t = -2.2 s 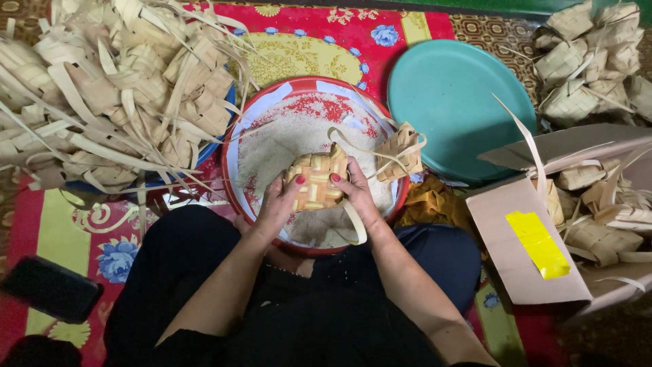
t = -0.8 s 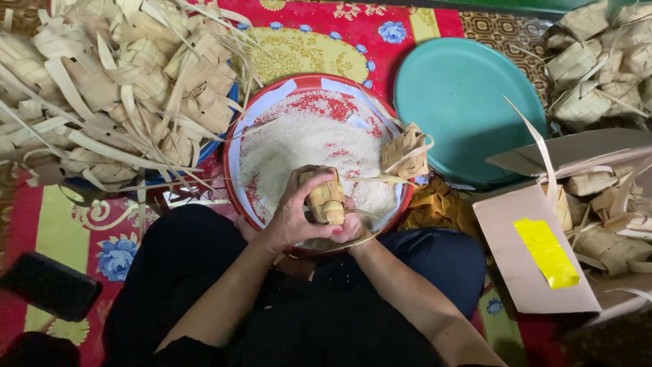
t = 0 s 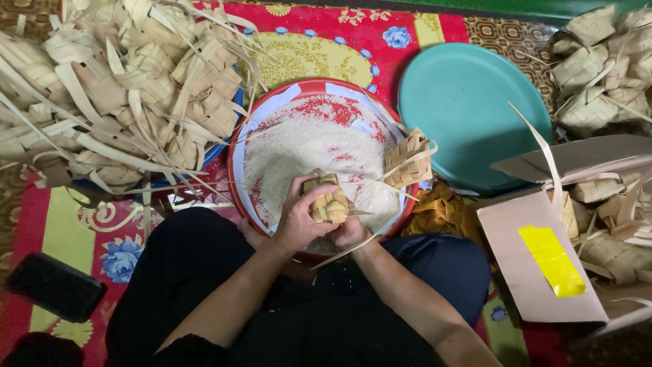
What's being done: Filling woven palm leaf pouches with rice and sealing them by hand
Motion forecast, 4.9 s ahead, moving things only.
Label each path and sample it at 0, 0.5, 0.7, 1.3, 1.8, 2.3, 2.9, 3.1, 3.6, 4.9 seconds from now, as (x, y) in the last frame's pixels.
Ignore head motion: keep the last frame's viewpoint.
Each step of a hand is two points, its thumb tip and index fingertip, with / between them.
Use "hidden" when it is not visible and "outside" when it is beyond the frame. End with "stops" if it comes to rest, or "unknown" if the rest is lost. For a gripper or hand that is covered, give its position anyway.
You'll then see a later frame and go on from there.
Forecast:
woven palm leaf pouch: (327, 200) (330, 203) (334, 204) (309, 201) (316, 205) (315, 207) (319, 213) (311, 208) (322, 208) (151, 22)
left hand: (345, 221)/(335, 184) (346, 221)/(336, 189) (355, 232)/(346, 191) (315, 215)/(310, 174) (325, 228)/(317, 189) (330, 204)/(313, 177) (328, 208)/(324, 179) (320, 199)/(315, 186) (335, 205)/(324, 187) outside
right hand: (366, 193)/(354, 196) (330, 181)/(315, 184) (329, 183)/(313, 184) (329, 227)/(319, 191) (326, 201)/(321, 195) (336, 196)/(328, 179) (316, 183)/(314, 171) (352, 186)/(352, 174) (329, 175)/(328, 181) (351, 186)/(345, 182)

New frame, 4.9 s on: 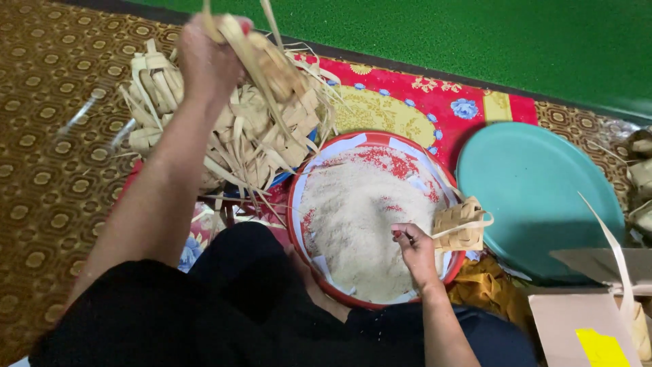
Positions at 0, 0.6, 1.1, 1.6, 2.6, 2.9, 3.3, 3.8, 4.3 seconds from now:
woven palm leaf pouch: (273, 67) (223, 57) (231, 56) (236, 63) stops
woven palm leaf pouch: (458, 226) (458, 226) (458, 226) (458, 226) (426, 218) (375, 231) (372, 236) (377, 250) (384, 245)
left hand: (222, 15)/(233, 24) (182, 40)/(196, 32) (204, 32)/(199, 52) (346, 212)/(336, 183) (357, 235)/(360, 220) (368, 248)/(364, 224) (374, 248)/(368, 230) (369, 241)/(374, 208) (373, 214)/(373, 191)
right hand: (396, 232)/(391, 227) (386, 232)/(380, 226) (382, 232)/(374, 227) (380, 246)/(377, 240) (433, 232)/(440, 216) (394, 248)/(403, 233) (393, 239)/(396, 230) (384, 241)/(377, 213) (388, 240)/(364, 247)

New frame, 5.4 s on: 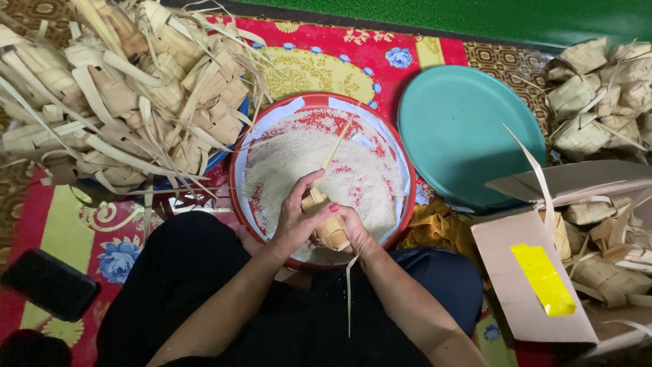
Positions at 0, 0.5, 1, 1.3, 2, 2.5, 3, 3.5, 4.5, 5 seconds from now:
woven palm leaf pouch: (326, 220) (328, 216) (336, 210) (313, 199) (298, 189) (301, 206) (307, 224) (303, 222) (287, 196) (153, 84)
left hand: (341, 204)/(321, 168) (327, 190)/(295, 150) (355, 244)/(332, 181) (331, 227)/(309, 176) (301, 199)/(270, 161) (302, 188)/(308, 172) (296, 187)/(307, 200) (313, 216)/(307, 199) (280, 184)/(281, 183) (112, 55)/(122, 35)
right hand: (325, 209)/(313, 216) (319, 207)/(307, 219) (326, 203)/(311, 207) (329, 199)/(313, 197) (328, 207)/(316, 204) (310, 199)/(301, 199) (300, 205)/(295, 199) (294, 190)/(290, 188) (284, 174)/(276, 161) (365, 195)/(356, 188)

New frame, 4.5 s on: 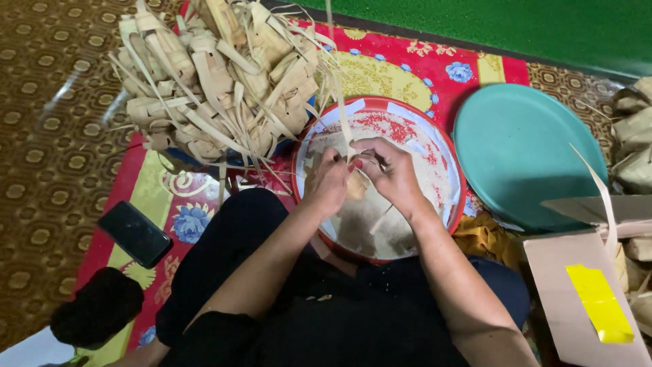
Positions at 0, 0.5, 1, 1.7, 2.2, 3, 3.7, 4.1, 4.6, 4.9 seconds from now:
woven palm leaf pouch: (354, 181) (266, 67) outside (166, 18) hidden hidden hidden hidden hidden hidden
left hand: (346, 171)/(346, 171) (240, 40)/(251, 25) outside (144, 28)/outside unknown
right hand: (357, 160)/(353, 146) (419, 194)/(411, 187) (418, 193)/(410, 189) (408, 192)/(400, 188) (410, 196)/(403, 191) (405, 198)/(400, 192) (405, 192)/(397, 187) (398, 200)/(392, 195) (560, 216)/(554, 206) outside

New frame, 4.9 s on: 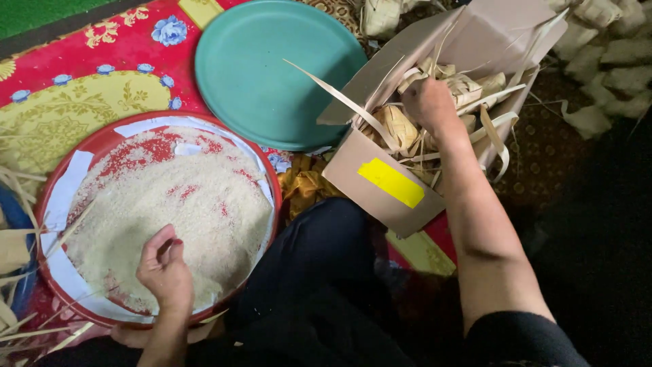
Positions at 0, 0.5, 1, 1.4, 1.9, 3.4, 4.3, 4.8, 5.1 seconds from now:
yellowish woven palm leaf pouch: (395, 127) (425, 94) (208, 231) (148, 250) (134, 262) (134, 261) (156, 273) (178, 256) (122, 261)
left hand: (179, 239)/(170, 226) (174, 244)/(177, 232) (242, 261)/(182, 208) (187, 249)/(130, 225) (180, 251)/(129, 226) (170, 260)/(116, 240) (185, 268)/(144, 246) (207, 267)/(178, 223) (155, 257)/(103, 233)
right hand: (409, 101)/(407, 111) (438, 99)/(444, 84) (224, 213)/(203, 182) (172, 235)/(172, 229) (167, 243)/(172, 255) (170, 257)/(179, 259) (159, 258)/(146, 249) (172, 217)/(171, 223) (186, 235)/(178, 233)

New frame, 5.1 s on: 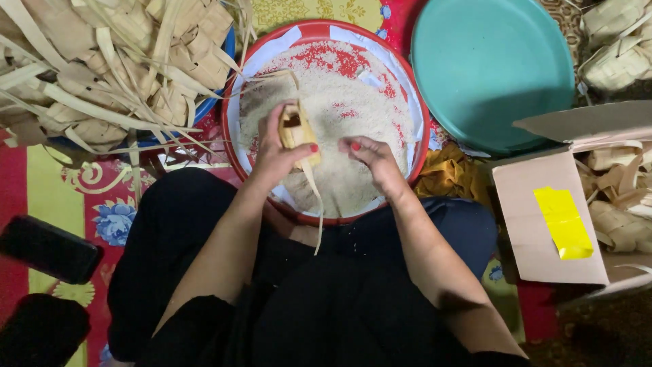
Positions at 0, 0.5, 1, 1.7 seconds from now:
yellowish woven palm leaf pouch: (297, 135) (258, 114) (256, 109) (314, 147)
left hand: (313, 149)/(291, 103) (285, 119)/(232, 77) (285, 115)/(230, 72) (330, 168)/(312, 124)
right hand: (348, 149)/(338, 143) (298, 188)/(297, 158) (259, 181)/(263, 157) (329, 152)/(328, 137)

